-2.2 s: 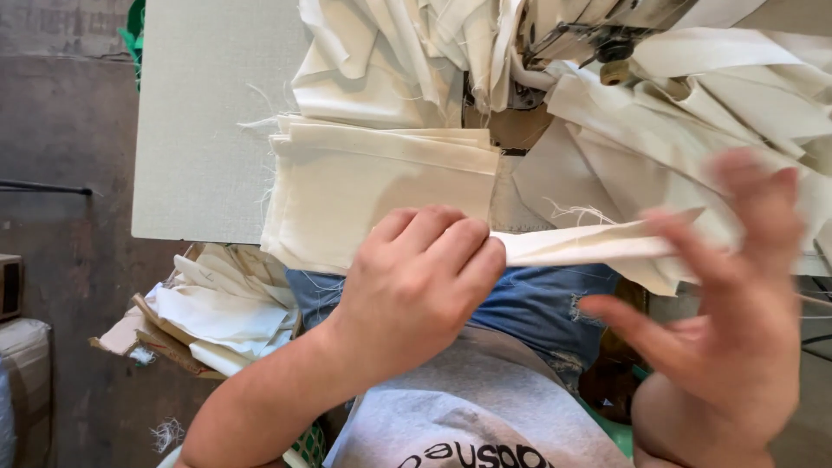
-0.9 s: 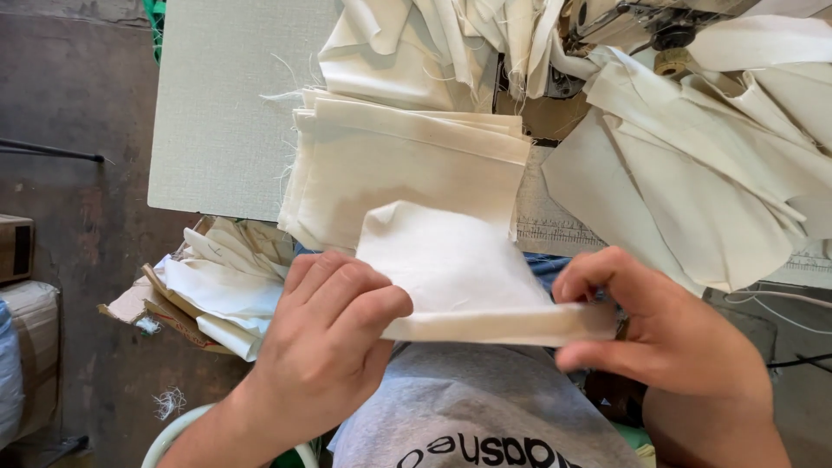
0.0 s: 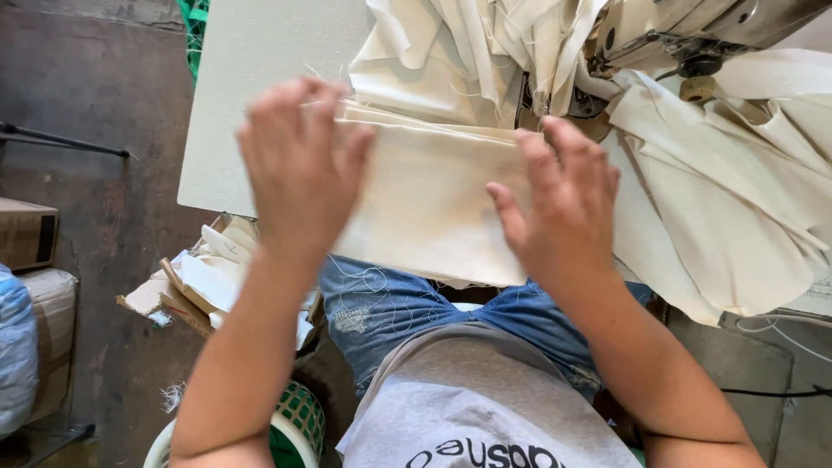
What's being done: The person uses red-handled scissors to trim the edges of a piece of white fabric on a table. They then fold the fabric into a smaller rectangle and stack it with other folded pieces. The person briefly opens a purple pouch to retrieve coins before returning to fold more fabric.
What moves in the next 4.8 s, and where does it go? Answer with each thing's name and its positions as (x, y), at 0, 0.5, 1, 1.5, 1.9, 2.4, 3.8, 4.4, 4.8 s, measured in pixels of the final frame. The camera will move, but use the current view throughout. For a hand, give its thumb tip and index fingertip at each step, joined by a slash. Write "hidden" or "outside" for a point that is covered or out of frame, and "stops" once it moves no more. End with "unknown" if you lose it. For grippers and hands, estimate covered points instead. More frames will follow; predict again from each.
cream hemmed fabric piece: (650, 221) (650, 221) (654, 201) (724, 178) (692, 246) (551, 338) (403, 183) stops
cream hemmed fabric piece: hidden hidden hidden hidden hidden (673, 223) (678, 166) (547, 145) (506, 179)
left hand: (370, 131)/(349, 98) (448, 219)/(399, 127) (572, 299)/(563, 209) (610, 297)/(577, 171) (617, 256)/(606, 226) (451, 357)/(439, 342) (601, 213)/(577, 120) (476, 125)/(466, 96) (400, 157)/(348, 67)
right hand: (494, 189)/(515, 140) (624, 208)/(643, 179) (663, 241)/(672, 234) (739, 217)/(761, 157) (721, 250)/(695, 211) (604, 334)/(590, 324) (743, 155)/(761, 153) (646, 137)/(662, 111) (598, 174)/(610, 120)

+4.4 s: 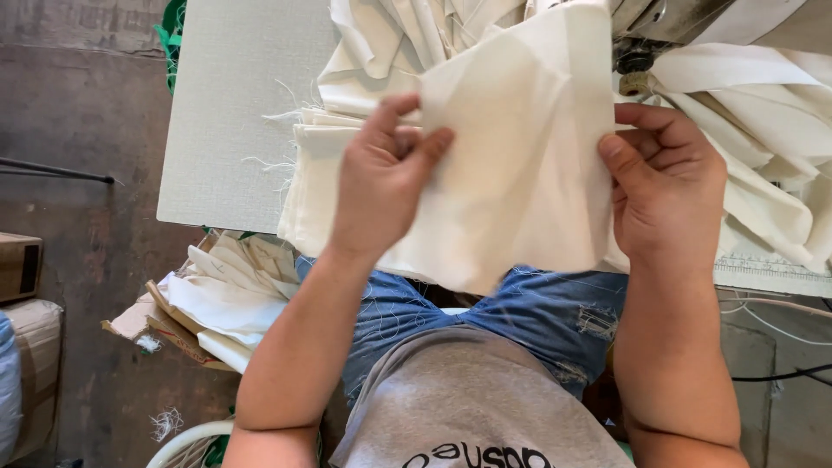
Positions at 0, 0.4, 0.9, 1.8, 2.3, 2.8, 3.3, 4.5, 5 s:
cream hemmed fabric piece: (514, 149) (475, 185) (367, 348) (73, 201) (331, 403) (382, 213) (386, 187) (386, 187) hidden
cream hemmed fabric piece: hidden hidden (602, 208) (602, 208) (602, 208) (602, 208) (602, 208) (446, 309) (387, 207)
left hand: (447, 134)/(436, 108) (377, 169)/(321, 87) (293, 327)/(281, 315) (222, 205)/(171, 190) (349, 341)/(342, 326) (332, 134)/(319, 140) (447, 210)/(421, 135) (408, 291)/(390, 221) (317, 123)/(312, 127)
right hand: (608, 137)/(621, 112) (566, 174)/(572, 123) (502, 301)/(483, 290) (408, 228)/(368, 196) (405, 362)/(389, 343) (484, 178)/(488, 146) (444, 215)/(449, 155) (491, 305)/(495, 278) (453, 196)/(466, 153)

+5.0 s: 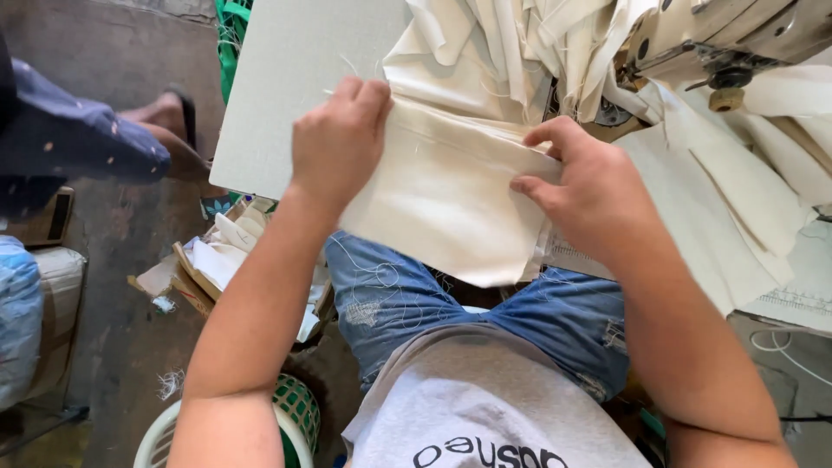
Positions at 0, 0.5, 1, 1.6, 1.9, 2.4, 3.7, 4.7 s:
cream hemmed fabric piece: (449, 195) (437, 167) (437, 167) (437, 167) (437, 167) (437, 167) hidden hidden
cream hemmed fabric piece: (702, 227) (702, 227) (702, 227) (665, 179) (664, 183) (659, 175) (432, 174) (435, 151)
left hand: (386, 100)/(378, 105) (475, 202)/(452, 119) (504, 215)/(477, 123) (492, 251)/(475, 126) (496, 259)/(483, 121) (518, 238)/(492, 103) (330, 92)/(317, 105) (453, 181)/(409, 90)
right hand: (514, 191)/(531, 149) (468, 216)/(482, 143) (607, 226)/(619, 188) (676, 212)/(688, 199) (694, 195)/(746, 162) (667, 175)/(719, 139) (522, 174)/(529, 145) (560, 170)/(580, 132)

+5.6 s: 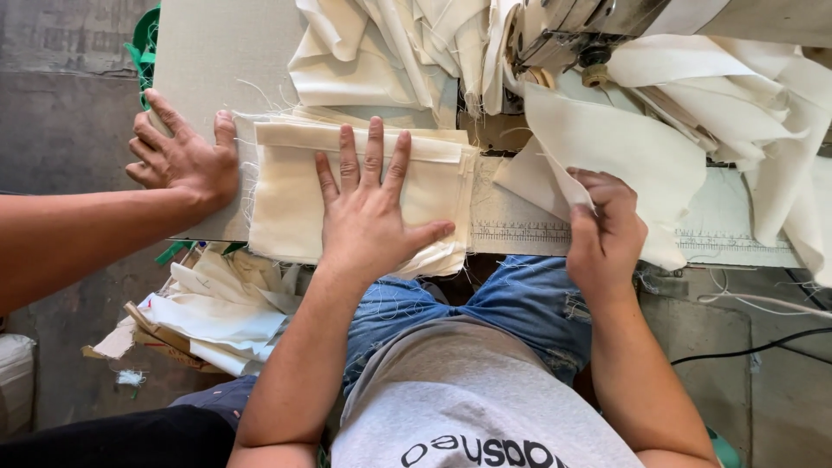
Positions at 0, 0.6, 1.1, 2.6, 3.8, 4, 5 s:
cream hemmed fabric piece: (618, 156) (483, 291) (397, 245) (276, 199) stops
folded tapered cream fabric piece: (533, 175) (505, 233) stops
left hand: (455, 223)/(405, 128) (446, 276)/(410, 297) (292, 222)/(294, 220) (350, 248)/(328, 206) (356, 327)/(347, 344) (365, 339)/(355, 349) (354, 370)/(356, 369)
right hand: (582, 205)/(577, 199) (604, 280)/(593, 255) (500, 207)/(500, 192) (413, 318)/(405, 317) (363, 341)/(386, 321) (373, 324)/(381, 310) (370, 340)/(353, 327)

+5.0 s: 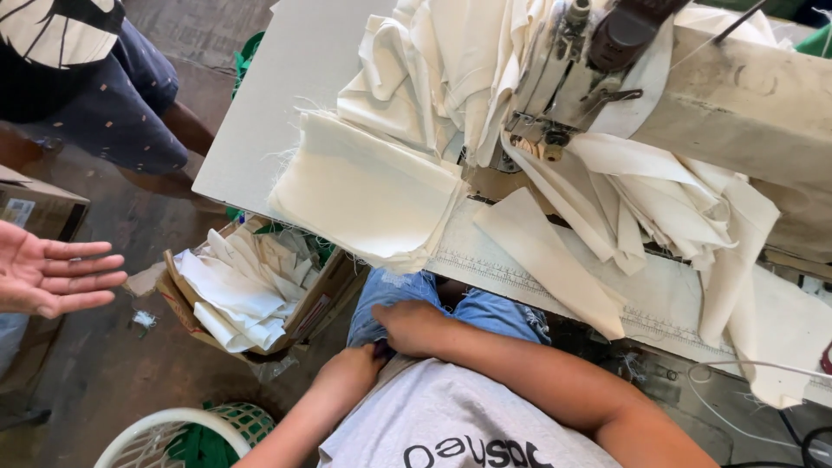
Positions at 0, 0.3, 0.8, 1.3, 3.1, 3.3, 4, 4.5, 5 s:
purple zippered coin pouch: (382, 348) (343, 318) (385, 245) (354, 235) (313, 263) (310, 263) (315, 231) (337, 295) (313, 260)
left hand: (372, 360)/(373, 361) (341, 327)/(349, 308) (398, 231)/(395, 204) (339, 205)/(330, 186) (313, 252)/(287, 232) (308, 252)/(284, 234) (309, 248)/(256, 198) (328, 286)/(325, 275) (334, 272)/(260, 238)
right hand: (397, 334)/(384, 319) (367, 330)/(345, 299) (424, 234)/(420, 226) (397, 258)/(390, 243) (372, 63)/(367, 74) (356, 86)/(361, 73) (355, 232)/(333, 217) (352, 338)/(331, 306) (349, 286)/(355, 263)

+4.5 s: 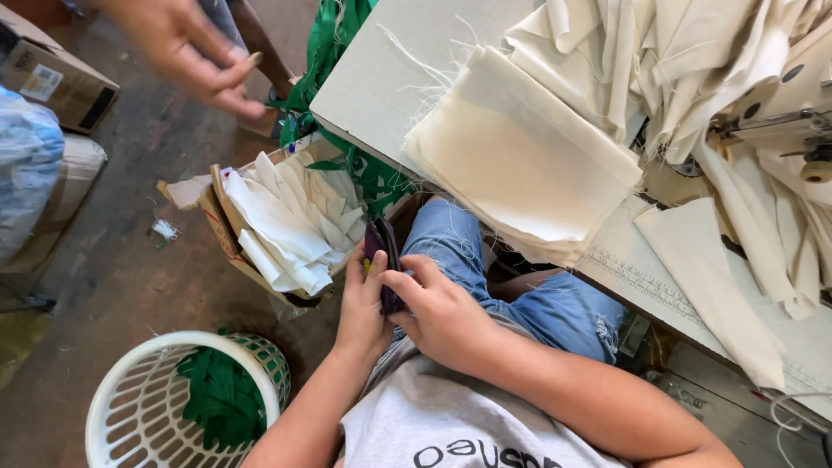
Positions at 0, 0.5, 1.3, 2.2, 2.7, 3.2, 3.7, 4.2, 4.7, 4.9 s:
purple zippered coin pouch: (383, 263) (377, 225) (389, 235) (401, 221) (412, 232) (406, 230) (408, 233) (400, 234) stops
silver coin: hidden hidden hidden hidden hidden (421, 247) (422, 240) (422, 226) (403, 238) (404, 239)
left hand: (374, 251)/(367, 237) (395, 242)/(323, 188) (381, 243)/(331, 195) (392, 240)/(358, 198) (402, 257)/(372, 207) (400, 253)/(374, 205) (403, 253)/(374, 209) (400, 243)/(358, 204) stops
right hand: (395, 312)/(382, 276) (411, 261)/(421, 237) (396, 257)/(411, 233) (407, 254)/(422, 218) (444, 237)/(439, 236) (425, 248)/(427, 239) (437, 231)/(427, 227) (429, 218)/(423, 216) (423, 217)/(407, 209) (418, 238)/(411, 223)

